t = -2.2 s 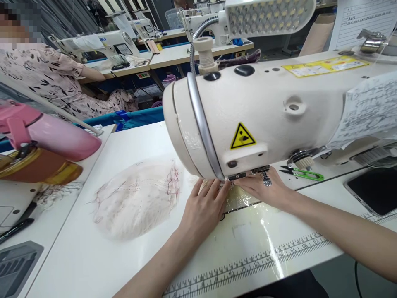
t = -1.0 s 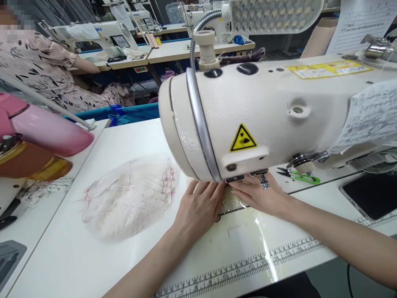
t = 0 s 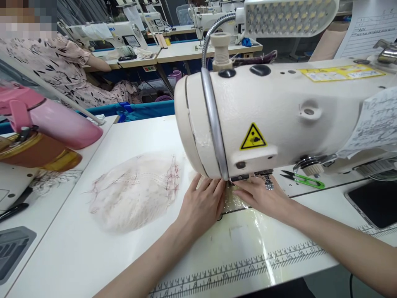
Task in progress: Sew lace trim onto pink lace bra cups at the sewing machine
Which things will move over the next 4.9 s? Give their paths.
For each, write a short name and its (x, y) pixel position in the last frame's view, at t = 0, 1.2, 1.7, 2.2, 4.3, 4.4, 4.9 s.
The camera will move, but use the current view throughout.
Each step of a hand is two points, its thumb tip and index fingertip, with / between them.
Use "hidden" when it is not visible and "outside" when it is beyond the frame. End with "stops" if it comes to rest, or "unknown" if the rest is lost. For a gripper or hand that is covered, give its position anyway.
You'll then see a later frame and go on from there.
pink lace bra cup: (228, 190) (198, 176) stops
pink lace bra cup: (134, 193) (136, 188) (136, 194) outside (231, 224) (231, 225) (228, 204)
left hand: (224, 193)/(226, 182) (155, 198)/(156, 202) (138, 203)/(144, 204) unknown
right hand: (237, 193)/(232, 179) (247, 184)/(240, 177) unknown

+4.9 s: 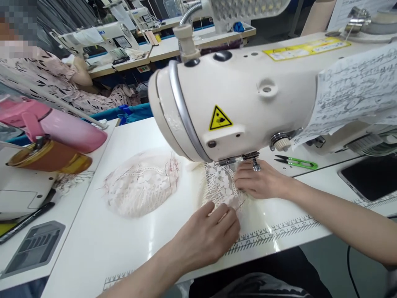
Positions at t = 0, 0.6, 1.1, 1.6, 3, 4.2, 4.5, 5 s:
pink lace bra cup: (222, 189) (222, 183) (219, 182) (216, 182) (212, 180) (217, 180) stops
left hand: (235, 229)/(235, 226) (226, 209)/(224, 195) (225, 194)/(228, 195) (221, 194)/(227, 191) (223, 193)/(227, 185) (221, 190)/(228, 174) (222, 190)/(229, 174) (225, 186)/(228, 171)
right hand: (245, 181)/(242, 188) (243, 185)/(242, 188) (237, 192)/(233, 187) (237, 189)/(233, 191) (238, 179)/(231, 184) (237, 176)/(230, 179) (238, 172)/(231, 176) (239, 170)/(229, 174)

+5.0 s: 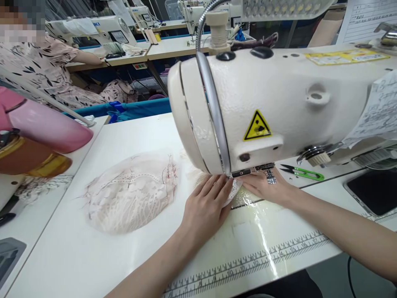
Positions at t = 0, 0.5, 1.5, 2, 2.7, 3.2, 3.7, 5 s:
pink lace bra cup: (220, 187) (219, 182) (214, 181) (215, 182) (215, 181) (212, 177) (213, 176) (203, 169)
left hand: (230, 197)/(234, 180) (226, 197)/(231, 188) (222, 197)/(230, 183) (225, 198)/(233, 180) (229, 199)/(239, 186) (222, 199)/(231, 186) (219, 194)/(227, 183) (227, 193)/(231, 178)
right hand: (246, 179)/(235, 183) (245, 181)/(234, 180) (241, 189)/(235, 195) (243, 184)/(240, 188) (245, 179)/(237, 184) (243, 185)/(230, 185) (238, 189)/(229, 191) unknown

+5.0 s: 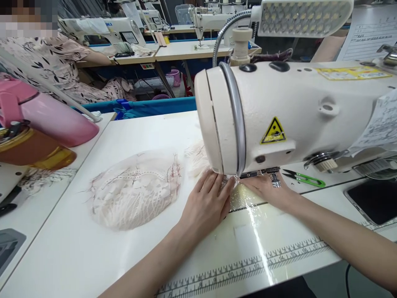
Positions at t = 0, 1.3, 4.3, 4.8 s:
pink lace bra cup: (135, 190) (135, 190) (235, 209) (235, 208)

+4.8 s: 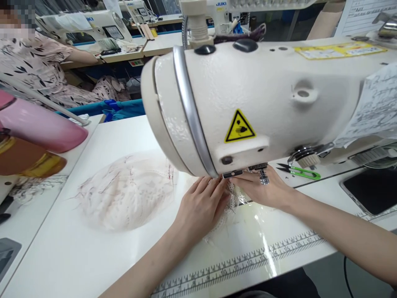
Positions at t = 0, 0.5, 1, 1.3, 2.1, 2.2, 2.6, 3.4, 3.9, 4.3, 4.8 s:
pink lace bra cup: (226, 207) (225, 208) (213, 198) (217, 191) (220, 192) (220, 192) (219, 192) (221, 188) (222, 188) (222, 187) (216, 182)
left hand: (228, 196)/(229, 178) (228, 194)/(230, 176) (207, 236)/(217, 227) (221, 211)/(218, 197) (216, 199)/(229, 183) (215, 199)/(228, 182) (217, 197)/(228, 182) (223, 198)/(231, 184) (216, 196)/(222, 187) (216, 195)/(222, 186) (221, 197)/(224, 182)

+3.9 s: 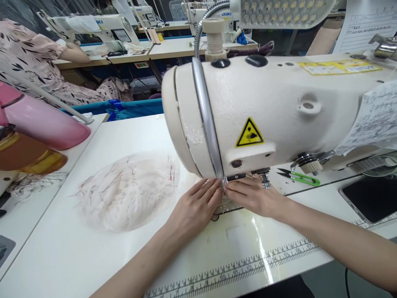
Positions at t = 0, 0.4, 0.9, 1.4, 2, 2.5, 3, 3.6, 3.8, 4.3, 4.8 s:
pink lace bra cup: (223, 190) (224, 190) (218, 184) (214, 181) (214, 181) (217, 182) (210, 180) (208, 182) (207, 182) (218, 196) (220, 197)
left hand: (217, 199)/(223, 190) (217, 198)/(224, 188) (222, 199)/(225, 185) (224, 200)/(227, 184) (219, 195)/(226, 192) (211, 190)/(221, 187) (216, 201)/(220, 199) (218, 206)/(218, 209) (217, 207)/(218, 212) (216, 208)/(227, 184) (214, 207)/(228, 186)
right hand: (237, 190)/(227, 193) (237, 191)/(228, 194) (238, 189)/(232, 193) (240, 184)/(235, 184) (247, 181)/(233, 182) (243, 187)/(228, 188) (235, 203)/(225, 195) (229, 208)/(227, 212) (231, 208)/(227, 213) (227, 212)/(226, 212) (228, 212)/(226, 214)

